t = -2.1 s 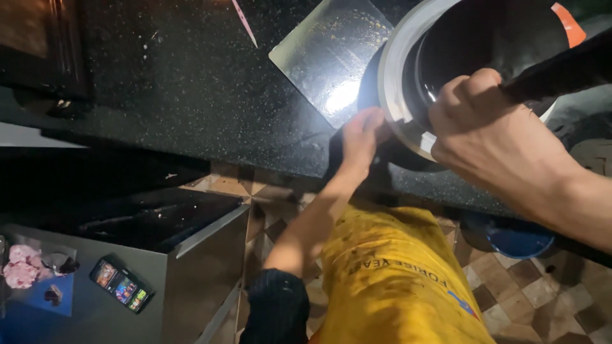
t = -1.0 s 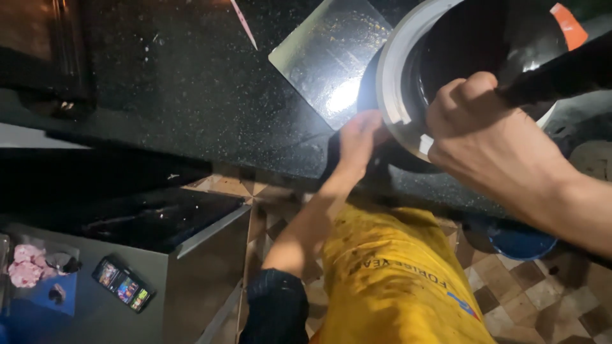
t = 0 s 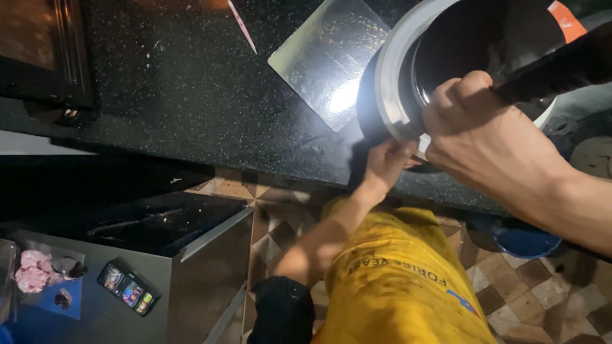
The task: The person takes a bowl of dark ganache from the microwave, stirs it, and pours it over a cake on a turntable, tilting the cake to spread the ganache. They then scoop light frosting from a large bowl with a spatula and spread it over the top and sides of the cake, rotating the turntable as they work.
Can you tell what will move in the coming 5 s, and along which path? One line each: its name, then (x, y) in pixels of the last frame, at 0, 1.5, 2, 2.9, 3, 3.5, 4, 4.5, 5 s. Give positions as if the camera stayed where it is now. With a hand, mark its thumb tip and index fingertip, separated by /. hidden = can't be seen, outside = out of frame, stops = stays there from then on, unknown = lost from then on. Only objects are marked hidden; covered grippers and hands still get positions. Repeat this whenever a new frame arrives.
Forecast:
white cake turntable: (464, 76) (489, 87) (489, 80) (479, 83) (478, 83) (468, 80) stops
glossy ganache-covered cake: (488, 53) (488, 53) (488, 53) (488, 53) (488, 53) (488, 53) (488, 53) (486, 72) (477, 77)
long metal icing spatula: (497, 94) (580, 261) outside (576, 144) (566, 142) (510, 172) (491, 163) (492, 156) (488, 159)
square silver cake board: (331, 60) (331, 60) (331, 60) (331, 60) (331, 60) (331, 60) (307, 118) (296, 173) (410, 196)
left hand: (406, 142)/(406, 138) (379, 124)/(389, 127) (383, 133)/(393, 131) (382, 118)/(390, 115) (382, 116)/(390, 114) (365, 111)/(370, 106) (338, 176)/(324, 155) (294, 211)/(285, 195) (363, 202)/(375, 197)
right hand: (474, 136)/(480, 115) (587, 272)/(574, 275) outside (585, 167)/(580, 168) (570, 158)/(564, 164) (509, 184)/(505, 186) (490, 171)/(481, 186) (493, 166)/(486, 187) (491, 175)/(487, 173)

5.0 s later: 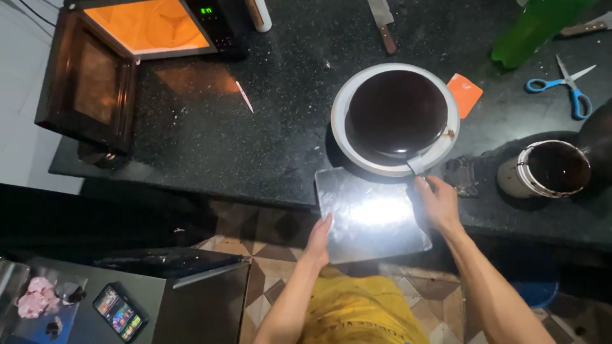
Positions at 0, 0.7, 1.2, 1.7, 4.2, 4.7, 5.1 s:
glossy ganache-covered cake: (397, 115) (439, 217) (470, 262) (435, 250) outside outside outside
long metal icing spatula: (417, 170) (463, 284) (485, 336) (466, 332) hidden hidden hidden
square silver cake board: (373, 214) (423, 227) (461, 262) (432, 250) outside outside outside
left hand: (330, 214)/(341, 212) (369, 215)/(390, 220) (398, 246)/(421, 250) (370, 246)/(403, 247) outside outside (193, 334)/(209, 334)
right hand: (419, 180)/(422, 183) (456, 291)/(452, 293) (483, 343)/outside outside/(463, 341) unknown

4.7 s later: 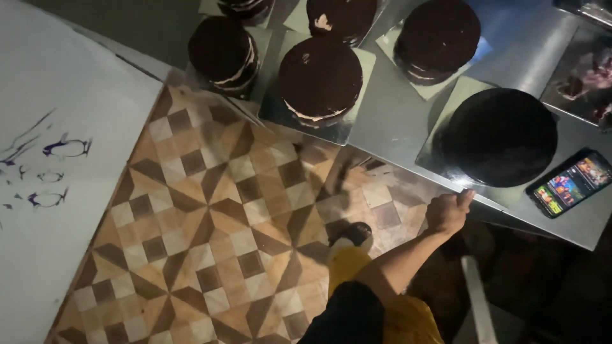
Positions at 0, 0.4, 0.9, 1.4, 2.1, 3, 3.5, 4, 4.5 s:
long metal icing spatula: hidden hidden outside outside outside hidden hidden (400, 241) (339, 130)
layered chocolate sponge cake: (320, 80) (320, 80) (320, 80) (320, 80) (320, 80) (320, 80) (320, 80) (310, 112) (328, 110)
square silver cake board: (318, 91) (318, 91) (318, 91) (318, 91) (318, 91) (318, 91) (318, 91) (305, 122) (320, 118)
left hand: (474, 192)/(465, 213) (520, 280)/(501, 285) outside outside outside outside (290, 120)/(305, 118) (278, 138)/(301, 132) (295, 138)/(307, 137)

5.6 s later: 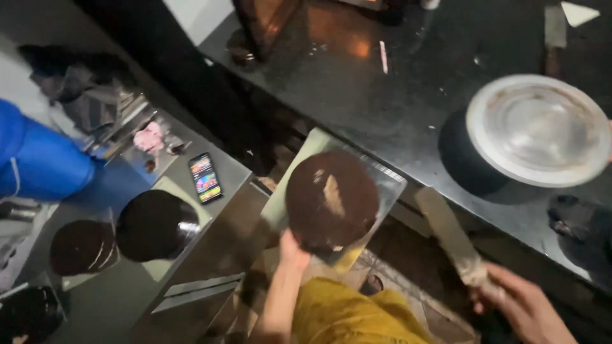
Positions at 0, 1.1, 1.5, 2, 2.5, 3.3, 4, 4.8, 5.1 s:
long metal icing spatula: (459, 248) (539, 169) (545, 171) outside (609, 342) outside outside stops
layered chocolate sponge cake: (332, 202) (559, 113) (548, 115) (553, 111) (553, 111) (553, 111) (553, 111) (565, 104) (558, 109)
square silver cake board: (333, 199) (451, 43) (435, 60) (440, 66) stops
white tub of ganache: outside outside outside outside outside (562, 223) (363, 102) (367, 93) (367, 93)
left hand: (292, 222)/(303, 213) (415, 57)/(421, 59) (402, 75)/(410, 79) (521, 197)/(518, 207) (534, 189)/(530, 193) (525, 214)/(521, 211) (352, 111)/(351, 114) (547, 77)/(532, 63) (544, 82)/(532, 68)
right hand: (479, 288)/(469, 276) (546, 175)/(542, 185) (541, 179)/(549, 186) outside outside outside (610, 213)/outside outside outside

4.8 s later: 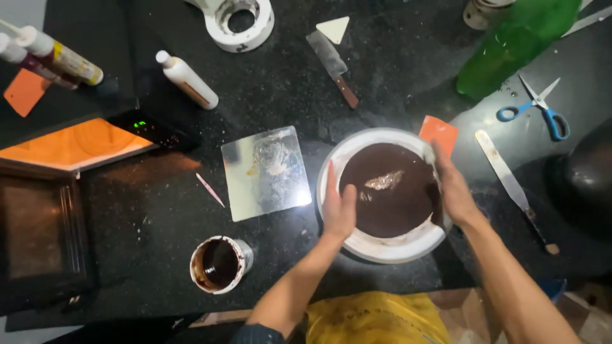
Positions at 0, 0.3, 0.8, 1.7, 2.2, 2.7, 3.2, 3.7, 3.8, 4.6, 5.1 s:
dark crumpled cloth: (479, 227) (479, 227) (479, 227) (479, 227) (479, 227) (479, 227) (479, 227) (479, 227) (479, 225) (479, 217) (495, 268)
left hand: (356, 183)/(335, 160) (358, 182)/(339, 159) (361, 180)/(340, 156) (367, 189)/(336, 157) (369, 243)/(375, 242) (370, 261)/(374, 259) (350, 251)/(340, 241) (359, 206)/(338, 187) (350, 200)/(329, 182) (361, 209)/(334, 179) (499, 258)/(488, 239)
right hand: (445, 164)/(433, 146) (446, 170)/(432, 150) (433, 183)/(435, 164) (432, 192)/(446, 168) (519, 258)/(518, 230) (500, 254)/(498, 227) (448, 193)/(449, 166) (428, 174)/(430, 149) (440, 173)/(440, 147) (485, 203)/(492, 185) (518, 272)/(492, 245)

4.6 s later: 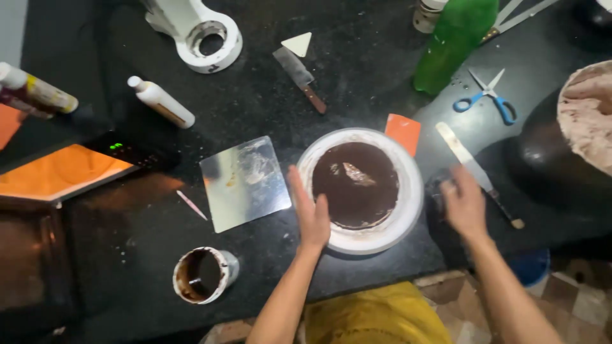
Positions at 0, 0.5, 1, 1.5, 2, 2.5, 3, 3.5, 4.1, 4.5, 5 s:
long metal icing spatula: (477, 174) (477, 174) (485, 170) (493, 226) (304, 261) (377, 280) outside outside outside outside outside
dark crumpled cloth: (440, 196) (463, 243) (419, 256) (378, 269) (339, 281) (262, 245) hidden hidden hidden hidden hidden
large metal bowl of frosting: (579, 129) (579, 129) (579, 129) (579, 129) (579, 129) (579, 129) (579, 129) (548, 141) (543, 163) (532, 157) (526, 162)
left hand: (326, 196)/(299, 172) (460, 231)/(451, 217) (469, 186)/(453, 169) (344, 249)/(323, 234) (320, 271)/(315, 261) (267, 232)/(259, 235) (510, 159)/(502, 155) (504, 142)/(501, 138) (566, 219)/(494, 175) (562, 215)/(487, 178) (537, 223)/(475, 186)
right hand: (442, 182)/(448, 165) (478, 242)/(455, 221) (506, 206)/(506, 180) (512, 264)/(510, 254) (351, 275)/(352, 275) (419, 299)/(417, 289) outside outside outside outside/(599, 171) outside

